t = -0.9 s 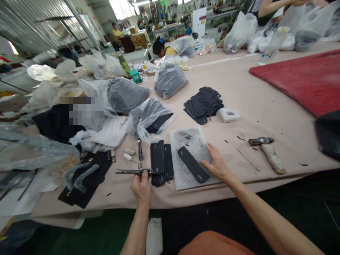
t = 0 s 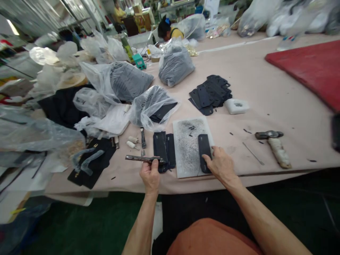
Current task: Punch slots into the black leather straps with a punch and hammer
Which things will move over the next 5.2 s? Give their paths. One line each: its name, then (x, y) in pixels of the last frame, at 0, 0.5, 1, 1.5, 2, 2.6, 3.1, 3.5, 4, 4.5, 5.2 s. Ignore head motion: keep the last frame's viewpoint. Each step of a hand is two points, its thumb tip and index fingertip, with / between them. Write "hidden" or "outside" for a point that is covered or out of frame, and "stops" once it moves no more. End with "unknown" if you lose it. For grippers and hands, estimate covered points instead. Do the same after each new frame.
metal slot punch: (144, 159) (182, 147) (172, 151) (170, 151) (169, 160) (161, 162) (173, 155) (196, 139) (194, 139) (196, 141) (198, 143)
black leather strap: (205, 152) (206, 154) (206, 148) (208, 154) (210, 155) (205, 152) (208, 158) (211, 166) (213, 165) (214, 165) (213, 168)
left hand: (156, 159)/(157, 157) (191, 151)/(190, 151) (182, 154)/(182, 154) (179, 155)/(178, 153) (180, 160)/(178, 159) (172, 162)/(170, 160) (184, 157)/(183, 155) (202, 144)/(204, 143) (201, 144)/(203, 143) (204, 144)/(206, 144) (205, 147)/(207, 145)
right hand: (205, 154)/(212, 148) (208, 154)/(196, 144) (212, 149)/(215, 147) (212, 158)/(212, 156) (215, 156)/(213, 150) (210, 154)/(208, 147) (216, 168)/(211, 153) (219, 177)/(213, 159) (209, 159)/(210, 147) stops

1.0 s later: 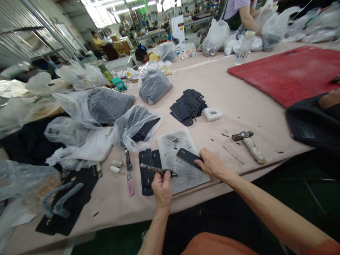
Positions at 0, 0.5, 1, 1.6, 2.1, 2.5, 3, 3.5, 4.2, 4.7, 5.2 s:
metal slot punch: (158, 170) (156, 171) (156, 180) (148, 185) (158, 175) (179, 153) (178, 153) (180, 155) (182, 157) stops
black leather strap: (191, 159) (194, 165) (195, 166) (190, 164) (192, 170) (196, 178) stops
left hand: (168, 171)/(168, 171) (165, 172)/(165, 170) (166, 179)/(165, 177) (159, 182)/(158, 179) (169, 175)/(169, 172) (185, 157)/(187, 156) (185, 157)/(187, 156) (187, 157)/(189, 156) (189, 159)/(190, 157) stops
right hand: (196, 159)/(199, 157) (198, 168)/(199, 166) (200, 166)/(199, 160) (196, 165)/(194, 158) (202, 178)/(196, 164) (207, 187)/(199, 169) (195, 170)/(194, 158) stops

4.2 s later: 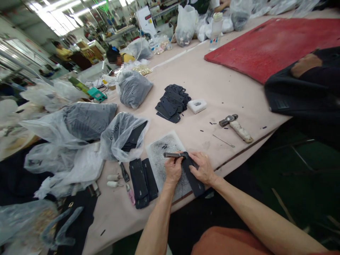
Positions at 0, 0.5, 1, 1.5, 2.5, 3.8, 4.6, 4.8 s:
metal slot punch: (174, 155) (174, 154) (175, 154) (180, 153) (184, 152) (184, 156) stops
hammer with white-wrapped handle: (237, 127) (237, 127) (237, 127) (237, 127) (234, 131) (197, 149) (205, 141) (205, 141)
thin metal rod: (223, 140) (223, 140) (223, 140) (223, 140) (223, 140) hidden (220, 137) (217, 129)
right hand: (191, 166)/(187, 155) (192, 166)/(188, 155) (192, 166)/(188, 154) (192, 166)/(188, 154) (230, 132)/(231, 130) (205, 158)/(192, 139) (229, 143)/(225, 142) (223, 136)/(220, 133)

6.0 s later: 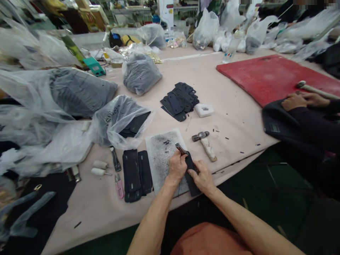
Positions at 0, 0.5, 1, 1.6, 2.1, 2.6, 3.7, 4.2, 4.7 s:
metal slot punch: (181, 150) (174, 152) (176, 162) (178, 157) (182, 160) (181, 162) (187, 161) stops
hammer with white-wrapped handle: (206, 145) (206, 145) (206, 145) (206, 145) (206, 145) (206, 145) (206, 145) (207, 144) (218, 133)
black leather strap: (192, 175) (191, 172) (192, 172) (184, 152) (184, 152) (183, 151) stops
left hand: (183, 154)/(187, 153) (181, 157)/(183, 155) (183, 166)/(186, 163) (184, 161)/(187, 158) (188, 163)/(189, 160) (188, 163)/(190, 161) (189, 164)/(192, 161) (188, 165)/(191, 162) (188, 164)/(191, 164)
right hand: (191, 169)/(190, 161) (191, 164)/(191, 160) (194, 173)/(193, 156) (188, 169)/(186, 153) (192, 170)/(190, 156) (192, 170)/(191, 156) (198, 166)/(197, 154) (209, 155)/(207, 147) (224, 144)/(219, 135)

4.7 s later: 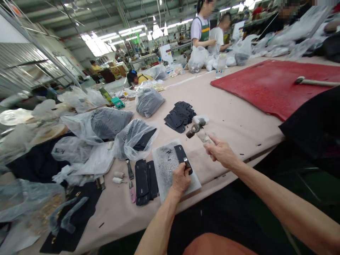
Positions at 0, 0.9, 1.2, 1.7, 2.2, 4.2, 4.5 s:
metal slot punch: (186, 164) (188, 165) (188, 168) (186, 164) (171, 160) (181, 172) (176, 174)
hammer with white-wrapped handle: (203, 137) (203, 145) (200, 158) (210, 154) stops
black leather strap: (183, 159) (183, 159) (183, 159) (183, 159) (183, 160) (145, 173) (125, 175)
left hand: (187, 169)/(189, 169) (187, 169)/(189, 169) (187, 169)/(189, 169) (187, 169)/(189, 168) (179, 163)/(181, 162) (181, 178)/(182, 178) (180, 179)/(181, 176)
right hand: (205, 144)/(203, 138) (216, 159)/(205, 138) (216, 167)/(206, 146) (210, 156)/(210, 150) (192, 166)/(191, 165) (144, 186)/(144, 180) (139, 168)/(141, 170)

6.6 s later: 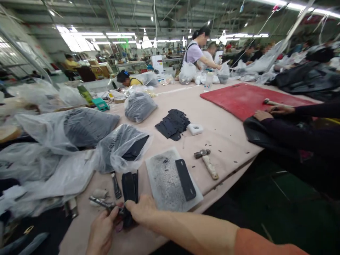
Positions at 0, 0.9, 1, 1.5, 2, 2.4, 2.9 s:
metal slot punch: (105, 205) (95, 217) (106, 210) (149, 184) (137, 194) (128, 204) (132, 192)
black leather strap: (185, 179) (185, 179) (185, 179) (185, 179) (185, 179) (176, 185) (172, 183)
stack of black leather straps: (130, 195) (148, 180) (172, 165) (215, 152) stops
white punching board: (171, 182) (171, 182) (171, 182) (171, 182) (171, 182) (167, 185) (163, 186)
left hand: (118, 208)/(118, 205) (115, 210)/(115, 210) (123, 206)/(124, 205) (162, 185)/(159, 181) (149, 192)/(148, 188) (141, 199)/(141, 194) (144, 189)/(145, 185)
right hand: (127, 204)/(135, 204) (154, 188)/(153, 181) (178, 171)/(176, 165) (220, 155)/(217, 153) (199, 166)/(198, 162) (176, 182)/(175, 168) (176, 188)/(173, 173)

